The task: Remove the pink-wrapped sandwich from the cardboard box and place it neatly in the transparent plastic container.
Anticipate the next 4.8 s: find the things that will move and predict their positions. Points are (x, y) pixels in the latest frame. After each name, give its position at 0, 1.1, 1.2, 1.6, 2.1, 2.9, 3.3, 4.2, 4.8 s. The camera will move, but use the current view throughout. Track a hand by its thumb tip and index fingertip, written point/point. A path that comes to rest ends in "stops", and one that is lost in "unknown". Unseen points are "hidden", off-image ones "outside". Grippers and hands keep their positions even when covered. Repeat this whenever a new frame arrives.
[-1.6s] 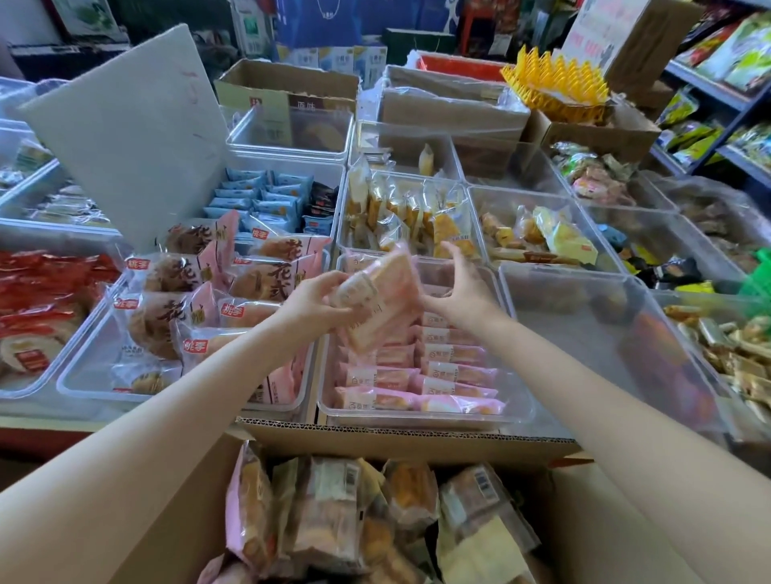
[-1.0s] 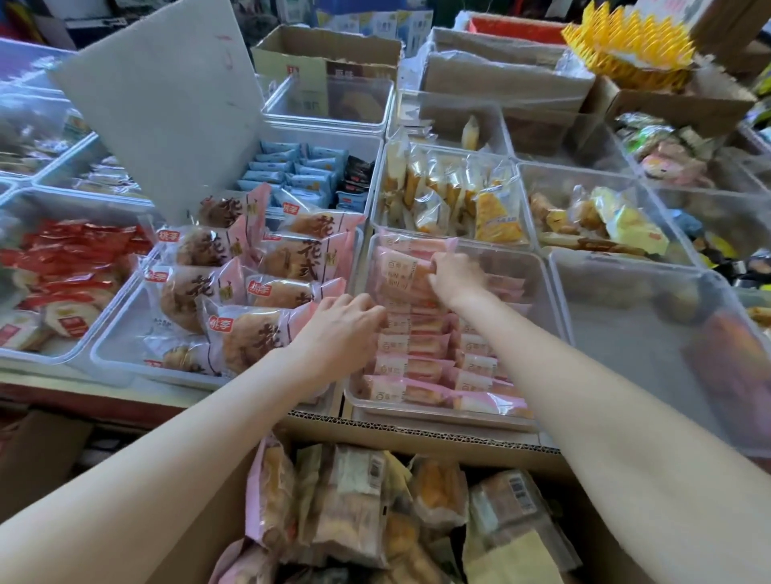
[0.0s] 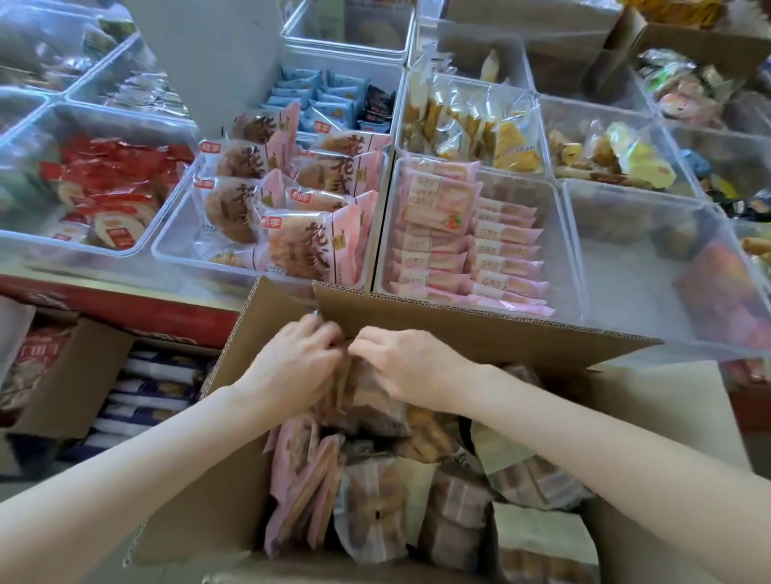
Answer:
pink-wrapped sandwich: hidden (460, 212) (462, 202) (493, 135) (430, 207) (438, 196) stops
pink-wrapped sandwich: (293, 455) (293, 455) (293, 455) hidden hidden (302, 481) (349, 411) (488, 153) (424, 225)
left hand: (333, 370)/(326, 369) (437, 217)/(440, 211) (437, 211)/(437, 206) (421, 213)/(430, 215) (404, 227)/(417, 230) (314, 446)/(320, 430) (374, 409)/(377, 385) (477, 189)/(465, 183) (396, 239)/(405, 238)
right hand: (372, 360)/(354, 352) (502, 185)/(500, 176) (501, 174)/(498, 164) (521, 135)/(523, 114) (463, 199)/(440, 179) (345, 435)/(320, 426) (377, 342)/(373, 352) (490, 170)/(492, 155) (455, 210)/(431, 201)

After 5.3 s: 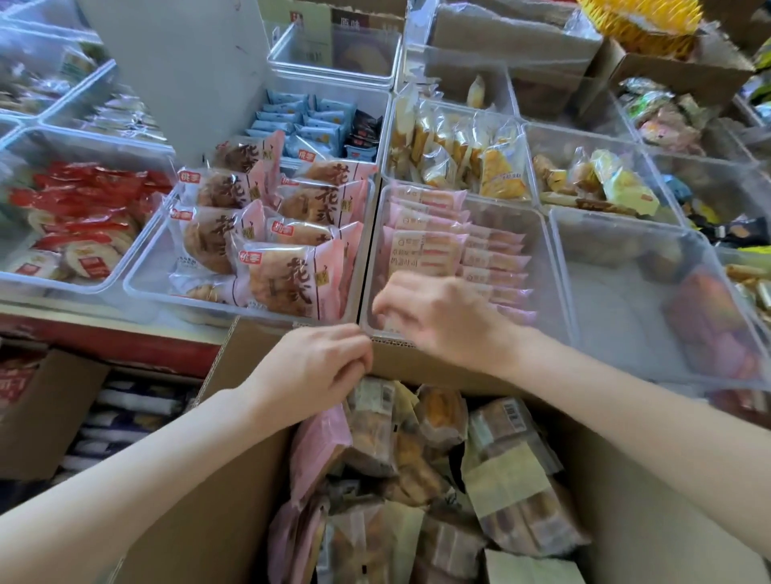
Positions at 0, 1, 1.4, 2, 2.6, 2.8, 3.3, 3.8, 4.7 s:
pink-wrapped sandwich: (318, 448) (421, 347) (455, 263) (406, 271) (422, 265) stops
pink-wrapped sandwich: (308, 542) (308, 542) (308, 542) (308, 542) (308, 542) (308, 542) (356, 461) (471, 308) (423, 291)
left hand: (360, 353)/(364, 366) (399, 269)/(406, 279) (387, 224)/(411, 243) (372, 267)/(385, 273) (374, 432)/(373, 439) (346, 502)/(328, 488) (348, 416)/(344, 419) (400, 251)/(419, 251) (353, 446)/(346, 458)
right hand: (389, 305)/(379, 309) (475, 339)/(440, 307) (473, 273)/(477, 245) (428, 251)/(423, 256) (403, 351)/(387, 351) (372, 456)/(357, 462) (395, 453)/(368, 399) (496, 297)/(498, 281) (392, 346)/(377, 351)

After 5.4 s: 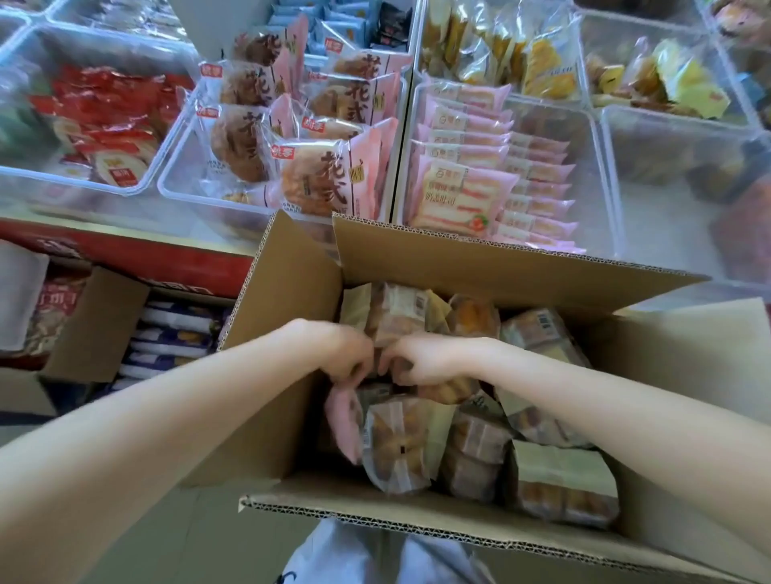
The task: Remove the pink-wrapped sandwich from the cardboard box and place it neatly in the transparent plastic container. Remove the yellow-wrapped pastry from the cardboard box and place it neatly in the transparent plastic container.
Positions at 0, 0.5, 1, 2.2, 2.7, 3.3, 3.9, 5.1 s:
pink-wrapped sandwich: (345, 415) (471, 279) (501, 195) (444, 214) (447, 209) stops
yellow-wrapped pastry: (542, 415) (542, 415) (542, 415) (542, 415) (542, 415) (542, 415) (596, 333) outside
left hand: (342, 386)/(347, 384) (457, 193)/(478, 199) (500, 161)/(502, 137) (406, 138)/(427, 134) (519, 228)/(539, 241) (520, 299)/(536, 303) (623, 336)/(612, 299) outside
right hand: (397, 376)/(377, 369) (486, 255)/(455, 243) (525, 169)/(513, 147) (452, 193)/(455, 195) (658, 184)/(638, 190) (586, 331)/(577, 332) (691, 301)/(707, 301) outside

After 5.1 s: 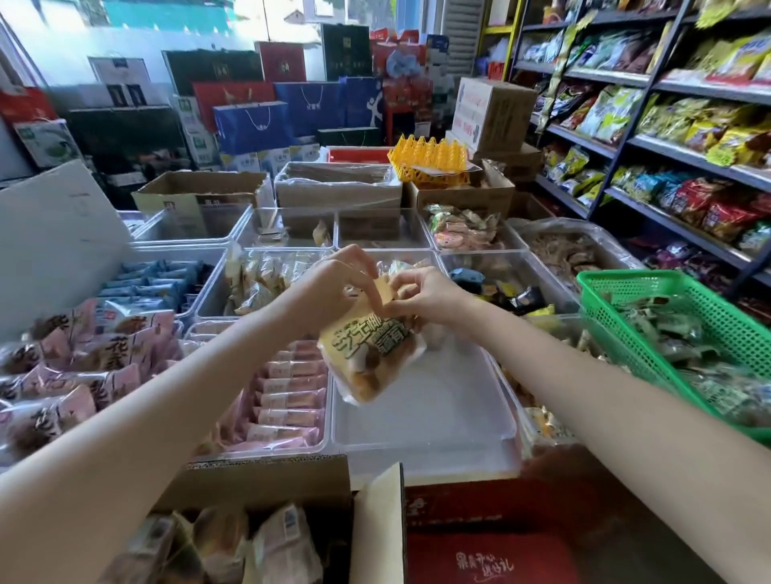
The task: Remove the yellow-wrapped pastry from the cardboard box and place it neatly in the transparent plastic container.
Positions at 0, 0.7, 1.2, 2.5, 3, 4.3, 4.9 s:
yellow-wrapped pastry: (286, 545) (286, 545) (286, 545) (271, 569) (301, 379) (389, 363) (369, 374)
left hand: (369, 304)/(384, 310) (334, 360)/(348, 359) (338, 365)/(348, 364) (225, 559)/(243, 558) (277, 388)/(277, 378) (324, 368)/(339, 363) (320, 373)/(335, 370)
right hand: (378, 316)/(380, 298) (387, 336)/(388, 332) (377, 353)/(392, 352) (297, 574)/(288, 572) (265, 334)/(261, 337) (399, 339)/(400, 349) (379, 357)/(367, 338)

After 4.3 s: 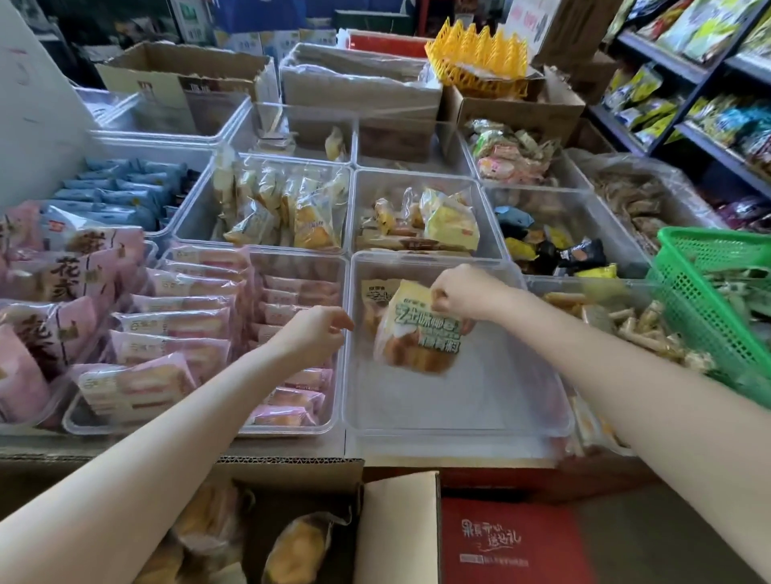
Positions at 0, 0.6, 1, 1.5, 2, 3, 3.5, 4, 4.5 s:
yellow-wrapped pastry: (420, 329) (391, 336) stops
yellow-wrapped pastry: outside outside outside outside outside (364, 346) (416, 359) (390, 387) hidden
left hand: (337, 329)/(355, 323) (331, 336)/(351, 331) (259, 397)/(284, 409) (170, 573)/(187, 583) outside (380, 235)/(352, 258) (367, 325)/(379, 319) (307, 361)/(329, 355) (195, 478)/(212, 492)
right hand: (438, 299)/(439, 314) (406, 317)/(391, 290) (290, 367)/(273, 382) (192, 539)/(195, 526) outside (333, 303)/(365, 300) (441, 337)/(432, 336) (427, 367)/(426, 369) (228, 442)/(206, 461)

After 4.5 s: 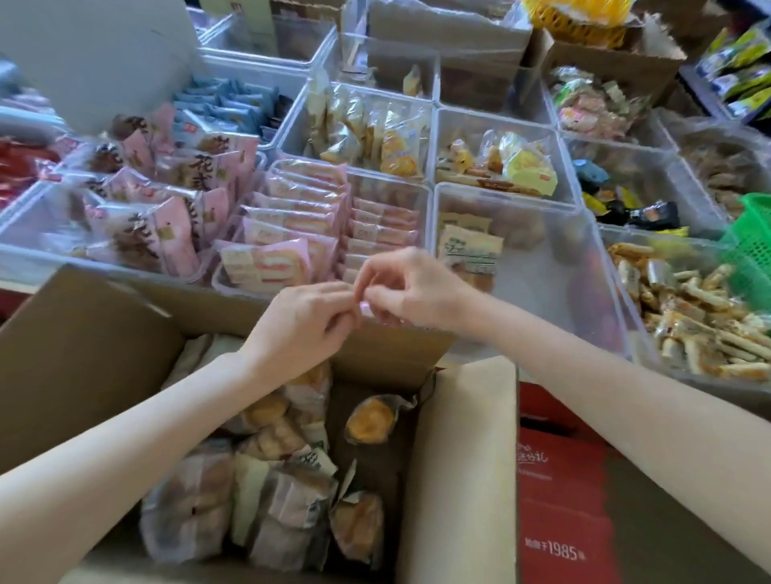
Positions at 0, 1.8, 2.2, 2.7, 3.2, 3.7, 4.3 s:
yellow-wrapped pastry: hidden (465, 313) (465, 313) (465, 311) (451, 306) (474, 261) hidden
yellow-wrapped pastry: (281, 515) (421, 210) (515, 219) (546, 288) (517, 301) (462, 302) (466, 300)
left hand: (350, 310)/(356, 327) (422, 187)/(395, 206) (528, 161)/(536, 169) (456, 308)/(456, 293) (455, 286)/(456, 288) (465, 234)/(456, 248) (452, 234)/(453, 243)
right hand: (371, 291)/(359, 299) (473, 187)/(486, 178) (516, 224)/(517, 195) (562, 275)/(579, 282) (531, 292)/(532, 299) (470, 307)/(470, 295) (476, 283)/(481, 275)

